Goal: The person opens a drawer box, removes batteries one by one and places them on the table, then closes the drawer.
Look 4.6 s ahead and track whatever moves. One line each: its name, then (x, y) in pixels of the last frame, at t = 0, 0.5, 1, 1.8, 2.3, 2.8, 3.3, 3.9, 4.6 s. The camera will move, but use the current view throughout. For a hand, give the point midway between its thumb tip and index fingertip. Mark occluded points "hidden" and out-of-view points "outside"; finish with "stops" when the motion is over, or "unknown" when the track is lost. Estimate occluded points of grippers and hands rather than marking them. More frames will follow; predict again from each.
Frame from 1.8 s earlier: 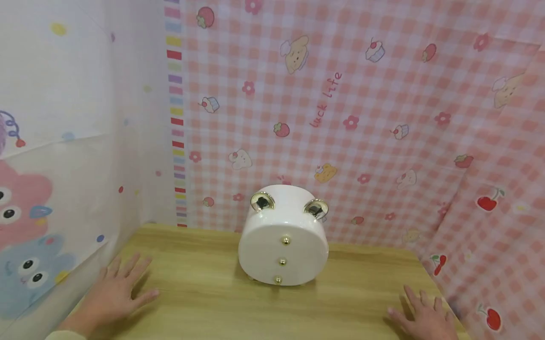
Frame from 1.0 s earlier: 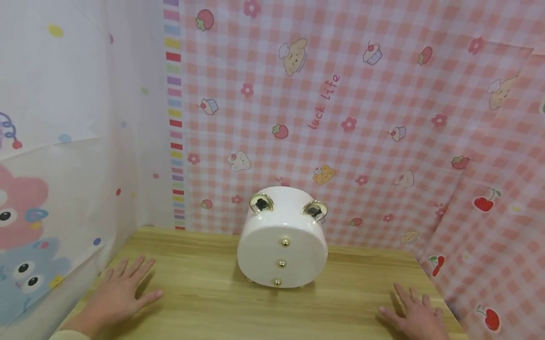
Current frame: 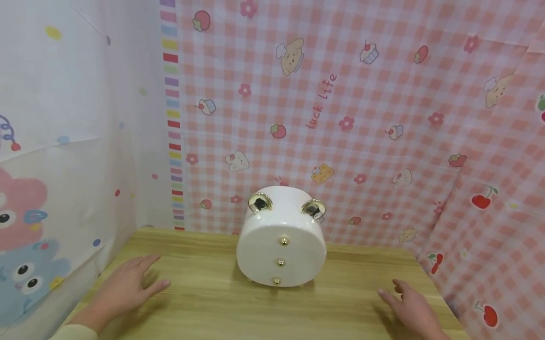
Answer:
left hand: (170, 264) (178, 257) (195, 240) (243, 203) (263, 197) (269, 201) stops
right hand: (379, 279) (378, 275) (368, 274) (346, 278) (330, 279) (312, 279) (295, 266) (280, 245) (280, 239)

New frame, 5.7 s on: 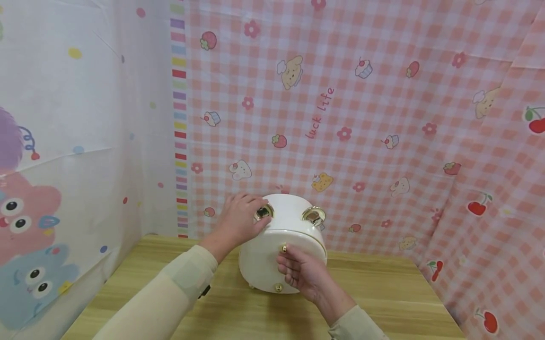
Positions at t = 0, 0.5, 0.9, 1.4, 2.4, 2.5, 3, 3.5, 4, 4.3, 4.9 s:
white drawer with gold knob: (284, 244) (283, 245) (284, 245) (283, 245) (283, 248) (284, 248) (283, 248) (283, 251) (283, 252) (283, 252) (282, 256)
right hand: (281, 246) (282, 247) (281, 248) (281, 249) (281, 253) (281, 254) (281, 256) (281, 260) (280, 263) (280, 265) (280, 270)

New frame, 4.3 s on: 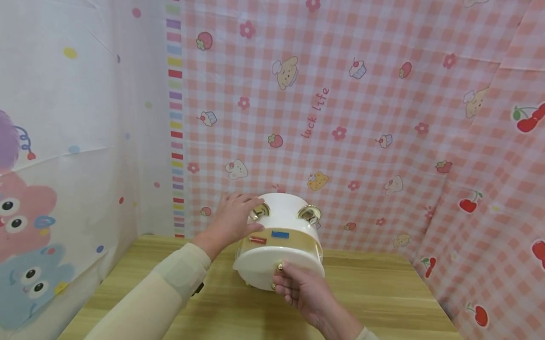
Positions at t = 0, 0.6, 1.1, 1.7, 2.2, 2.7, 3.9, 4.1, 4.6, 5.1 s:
right hand: (277, 263) (277, 268) (275, 273) (275, 276) (277, 276) (280, 274) (287, 279) (295, 261) (286, 250) (291, 257)

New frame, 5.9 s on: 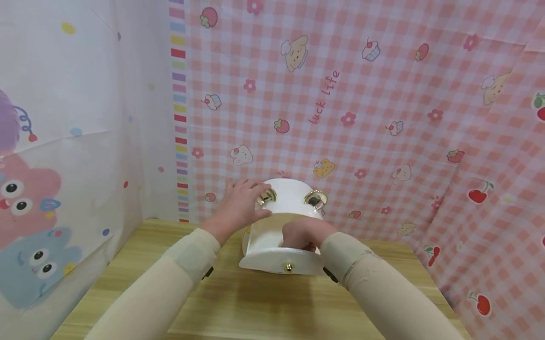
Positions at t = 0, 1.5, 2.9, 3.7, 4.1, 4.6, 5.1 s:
blue battery: hidden (298, 243) (318, 224) (358, 233) (359, 241) (354, 248) (350, 260)
right hand: (287, 247) (294, 243) (312, 225) (348, 230) (350, 239) (346, 246) (342, 258)

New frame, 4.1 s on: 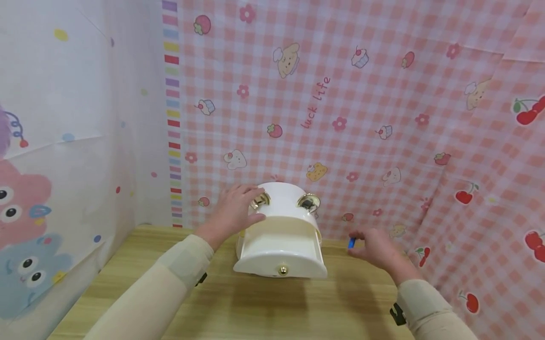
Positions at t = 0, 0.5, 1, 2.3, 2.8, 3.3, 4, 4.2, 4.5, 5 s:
blue battery: (352, 243) (348, 249) (343, 262) (338, 281) stops
right hand: (343, 241) (339, 248) (335, 260) (333, 279) stops

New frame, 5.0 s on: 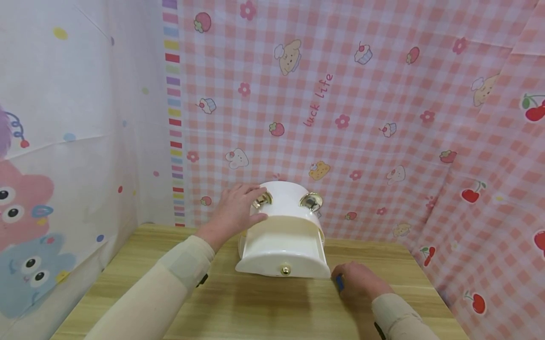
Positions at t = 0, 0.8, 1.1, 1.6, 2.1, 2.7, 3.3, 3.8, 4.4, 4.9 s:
right hand: (335, 281) (331, 237) (300, 238) (273, 247) (259, 252) (255, 255) (255, 249) (257, 249) (264, 247) (269, 244)

